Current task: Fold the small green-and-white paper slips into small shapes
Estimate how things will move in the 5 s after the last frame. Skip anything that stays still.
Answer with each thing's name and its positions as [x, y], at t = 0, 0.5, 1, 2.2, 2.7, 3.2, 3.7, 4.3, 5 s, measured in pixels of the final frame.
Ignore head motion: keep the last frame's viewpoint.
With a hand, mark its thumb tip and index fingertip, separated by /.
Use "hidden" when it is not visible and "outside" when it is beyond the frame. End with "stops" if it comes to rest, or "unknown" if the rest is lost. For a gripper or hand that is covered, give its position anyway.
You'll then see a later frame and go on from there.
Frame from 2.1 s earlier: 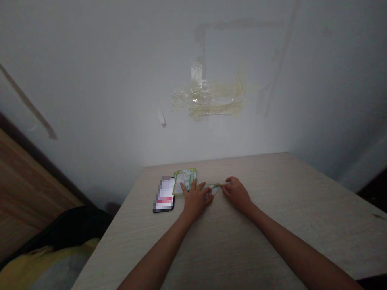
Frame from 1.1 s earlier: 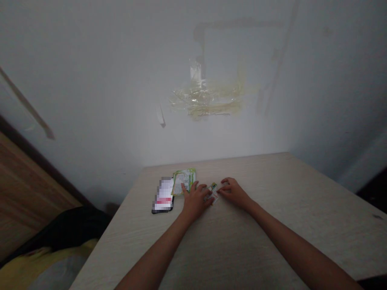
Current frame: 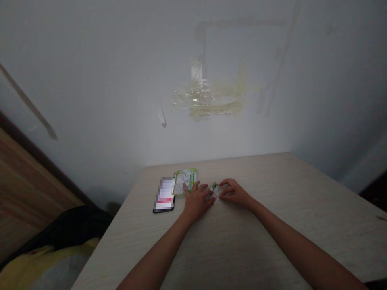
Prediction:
right hand: [221, 197]/[221, 196] [220, 196]/[221, 195] [220, 190]/[220, 191] [220, 190]/[220, 190] [220, 185]/[219, 184] [221, 186]/[219, 184] [220, 190]/[219, 190] [219, 196]/[219, 194] [220, 184]/[219, 184]

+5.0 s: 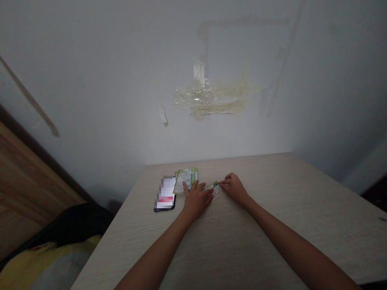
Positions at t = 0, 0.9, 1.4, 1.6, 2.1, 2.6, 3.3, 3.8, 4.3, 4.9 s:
right hand: [220, 184]/[220, 183] [220, 189]/[219, 189] [220, 191]/[219, 192] [220, 193]/[219, 193] [220, 197]/[219, 196] [221, 197]/[220, 195] [223, 186]/[219, 183] [222, 189]/[220, 188] stops

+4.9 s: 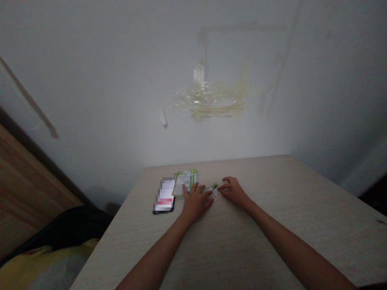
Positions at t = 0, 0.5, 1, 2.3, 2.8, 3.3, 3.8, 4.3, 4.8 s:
right hand: [221, 190]/[218, 189] [221, 188]/[219, 186] [221, 191]/[220, 191] [220, 197]/[220, 196] [221, 187]/[220, 186] [220, 193]/[216, 193] [219, 195]/[215, 194] [219, 196]/[216, 194] [216, 200]/[214, 196]

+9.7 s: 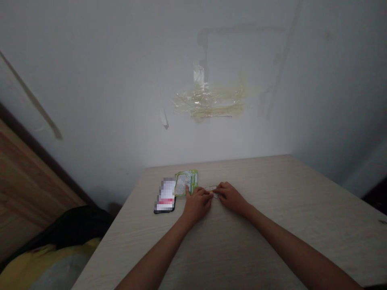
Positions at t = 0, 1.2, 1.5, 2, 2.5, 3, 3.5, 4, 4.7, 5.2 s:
left hand: [211, 199]/[215, 196] [210, 201]/[215, 196] [211, 200]/[215, 196] [208, 199]/[212, 196] [210, 201]/[214, 196] [213, 201]/[214, 198] [216, 206]/[216, 199] stops

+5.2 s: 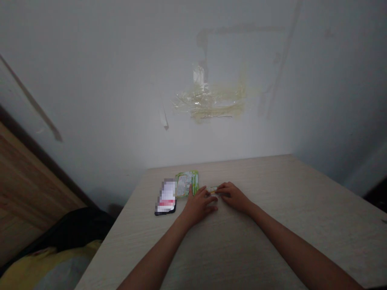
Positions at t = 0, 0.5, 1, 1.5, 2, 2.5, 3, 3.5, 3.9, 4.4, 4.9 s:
left hand: [216, 209]/[217, 200] [212, 201]/[213, 197] [211, 202]/[213, 197] [211, 200]/[212, 197] [206, 195]/[207, 194] [207, 196]/[207, 195] [206, 197]/[207, 195] [206, 197]/[207, 195] [205, 196]/[206, 194] [208, 198]/[210, 196] [209, 197]/[210, 197]

